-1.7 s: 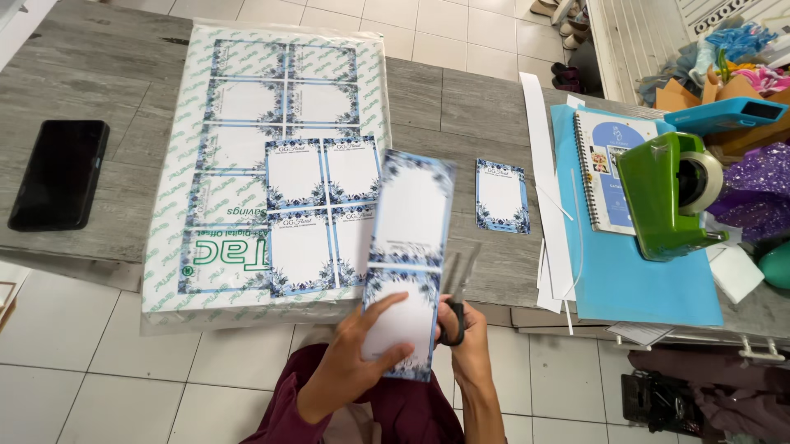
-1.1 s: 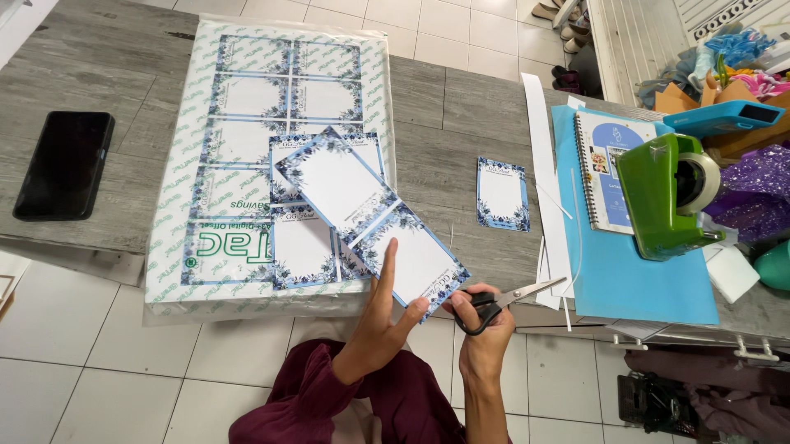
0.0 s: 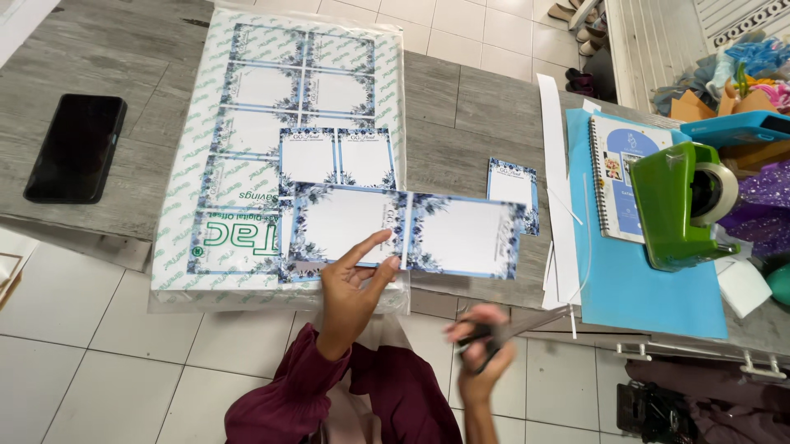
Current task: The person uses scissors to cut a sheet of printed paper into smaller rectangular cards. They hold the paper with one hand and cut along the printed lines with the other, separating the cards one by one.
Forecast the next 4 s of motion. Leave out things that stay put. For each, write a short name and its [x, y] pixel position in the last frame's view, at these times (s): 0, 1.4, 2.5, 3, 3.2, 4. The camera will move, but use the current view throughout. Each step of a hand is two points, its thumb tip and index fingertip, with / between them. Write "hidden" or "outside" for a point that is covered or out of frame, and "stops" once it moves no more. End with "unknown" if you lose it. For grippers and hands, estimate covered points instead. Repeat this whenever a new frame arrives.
black-handled scissors: [500, 334] [412, 326] [412, 318] [417, 317] [416, 316] [421, 313]
blue floral card: [347, 228] [366, 260] [365, 256] [370, 258] [371, 258] [376, 263]
blue floral card: [463, 237] [475, 273] [474, 266] [478, 274] [476, 272] [480, 279]
left hand: [394, 261]/[388, 232] [410, 297]/[406, 270] [402, 287]/[406, 266] [403, 290]/[406, 265] [404, 291]/[407, 265] [408, 296]/[412, 270]
right hand: [475, 350]/[477, 313] [384, 347]/[391, 342] [384, 334]/[393, 343] [389, 331]/[396, 338] [389, 330]/[397, 339] [394, 323]/[404, 330]

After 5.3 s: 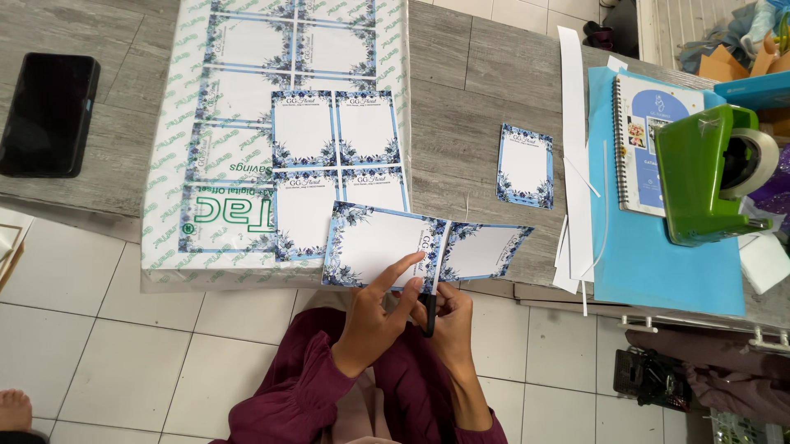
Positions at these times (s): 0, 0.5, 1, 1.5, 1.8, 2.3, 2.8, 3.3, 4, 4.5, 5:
black-handled scissors: [433, 286] [439, 283] [436, 274] [431, 299] [423, 301] [427, 303] stops
blue floral card: [384, 247] [390, 247] [385, 239] [369, 225] [378, 230] [381, 234] [381, 234] [379, 234] [379, 234] [379, 233] [385, 238]
left hand: [418, 284]/[424, 255] [421, 285]/[427, 256] [422, 273]/[423, 246] [417, 263]/[409, 229] [423, 274]/[419, 238] [424, 281]/[422, 248] [425, 279]/[423, 245] [423, 279]/[419, 244] [423, 277]/[420, 242] [421, 275]/[418, 240] [426, 282]/[424, 247]
right hand: [406, 293]/[421, 308] [416, 288]/[425, 297] [412, 282]/[415, 286] [421, 347]/[402, 301] [405, 345]/[401, 322] [410, 346]/[404, 325] [408, 341]/[405, 321] [404, 338]/[404, 320] [400, 327]/[408, 323] [396, 319]/[403, 321] [415, 333]/[402, 302]

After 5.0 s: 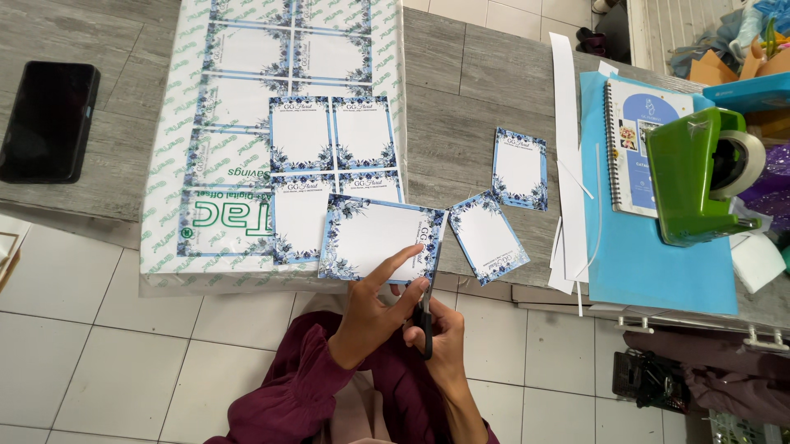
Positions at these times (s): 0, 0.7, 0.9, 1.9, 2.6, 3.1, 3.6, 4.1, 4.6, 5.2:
black-handled scissors: [427, 300] [428, 297] [433, 296] [435, 292] [475, 291] [517, 254] [568, 257] [549, 240] [509, 253] [614, 187]
blue floral card: [381, 241] [385, 246] [386, 249] [386, 251] [351, 221] [406, 222] [479, 235] [446, 257] [424, 293] [550, 161]
blue floral card: [488, 237] [488, 237] [488, 237] [488, 237] [488, 237] [466, 249] [435, 228] hidden hidden hidden
left hand: [422, 283]/[420, 249] [426, 289]/[425, 253] [430, 293]/[428, 257] [425, 297]/[426, 259] [381, 268]/[385, 234] [393, 279]/[403, 225] [438, 269]/[442, 241] [418, 277]/[404, 215] [400, 278]/[418, 233] [372, 256]/[369, 229]
right hand: [412, 333]/[399, 304] [411, 321]/[408, 324] [421, 320]/[417, 326] [424, 309]/[418, 323] [439, 288]/[452, 291] [477, 260]/[504, 256] [510, 247]/[536, 249] [493, 239]/[512, 234] [466, 289]/[476, 263] [563, 201]/[583, 189]

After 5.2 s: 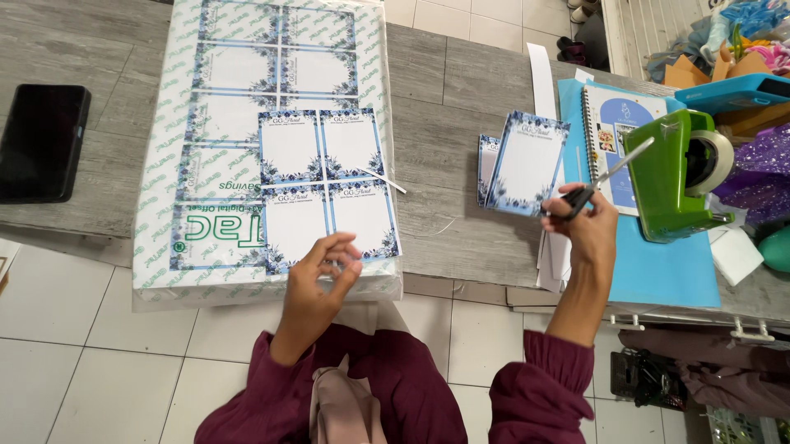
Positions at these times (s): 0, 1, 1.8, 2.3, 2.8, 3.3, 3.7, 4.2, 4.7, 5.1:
black-handled scissors: [591, 187] [428, 190] [466, 298] [414, 313] [416, 316] [416, 313] [418, 313] [418, 312] [417, 311] [423, 306]
blue floral card: [527, 164] [501, 177] stops
sheet of four floral cards: [326, 183] [322, 180] [307, 159] [348, 166] [354, 175] [353, 177] [355, 176] [357, 174] [355, 172] [367, 163]
thin white paper offcut: [386, 180] [399, 185] [440, 228] stops
left hand: [360, 261]/[357, 235] [340, 263]/[349, 268] [383, 256]/[391, 277] [399, 288]/[357, 308] [386, 305]/[401, 286] [385, 312]/[400, 287] [402, 287]/[377, 321] [404, 289]/[402, 289] [400, 298]/[401, 304] [369, 292]/[380, 267]
right hand: [543, 203]/[562, 190] [407, 209]/[420, 196] [452, 332]/[433, 278] [387, 339]/[387, 313] [386, 341]/[387, 318] [386, 338]/[390, 318] [388, 337]/[390, 314] [386, 330]/[395, 320] [385, 330]/[396, 325] [392, 321]/[404, 318]

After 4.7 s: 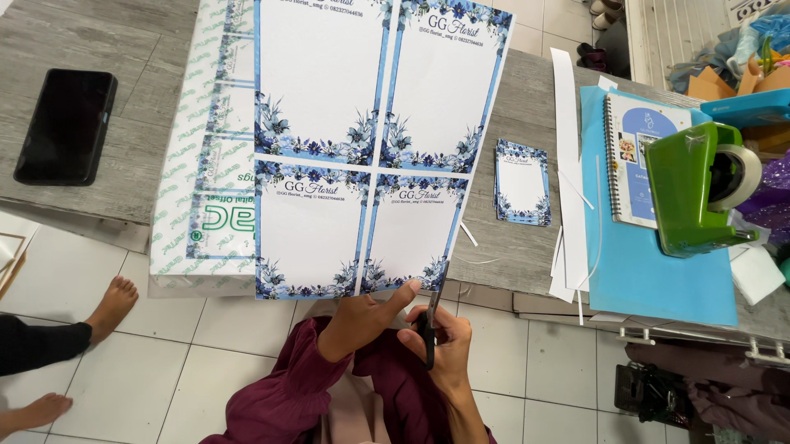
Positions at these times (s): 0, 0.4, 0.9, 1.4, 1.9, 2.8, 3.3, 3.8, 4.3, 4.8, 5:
black-handled scissors: [431, 313] [437, 308] [436, 310] [436, 308] [438, 307] [443, 306] [443, 305] [446, 304] [447, 304] stops
sheet of four floral cards: [374, 170] [388, 162] [381, 173] [384, 173] [388, 181] [395, 191] [397, 194] [398, 199] [399, 205] [399, 212] [399, 214]
left hand: [413, 299]/[413, 305] [383, 291]/[397, 266] [393, 273]/[408, 289] [393, 267]/[408, 293] [397, 269]/[408, 304] [400, 276]/[408, 313] [400, 278]/[407, 317] [399, 281]/[408, 321] [398, 286]/[407, 324] [399, 289]/[408, 333] [398, 292]/[409, 332]
right hand: [399, 331]/[409, 326] [405, 322]/[417, 319] [403, 328]/[414, 322] [403, 322]/[415, 323] [408, 326]/[416, 323] [414, 323]/[422, 318] [416, 321]/[421, 317] [419, 319]/[421, 314] [421, 318]/[428, 322] [429, 323]/[432, 326] [432, 329]/[430, 323]

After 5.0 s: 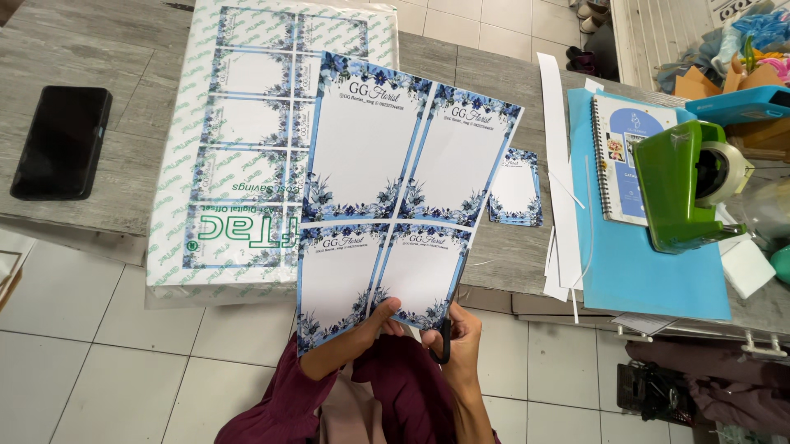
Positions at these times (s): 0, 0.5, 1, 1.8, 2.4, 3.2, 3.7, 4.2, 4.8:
sheet of four floral cards: [394, 221] [397, 214] [399, 228] [394, 233] [395, 239] [396, 241] [399, 245] [397, 251] [401, 263]
left hand: [394, 298]/[407, 337] [401, 307]/[398, 349] [400, 310]/[394, 357] [398, 313]/[382, 354] [399, 319]/[383, 352] [397, 321]/[383, 360] [398, 330]/[387, 360] [399, 338]/[381, 364] [400, 346]/[380, 378]
right hand: [428, 333]/[427, 327] [445, 340]/[438, 337] [428, 327]/[426, 324] [420, 317]/[420, 317] [428, 316]/[430, 326] [427, 311]/[429, 319] [433, 312]/[434, 322] [435, 316]/[437, 323] [433, 314]/[428, 307]

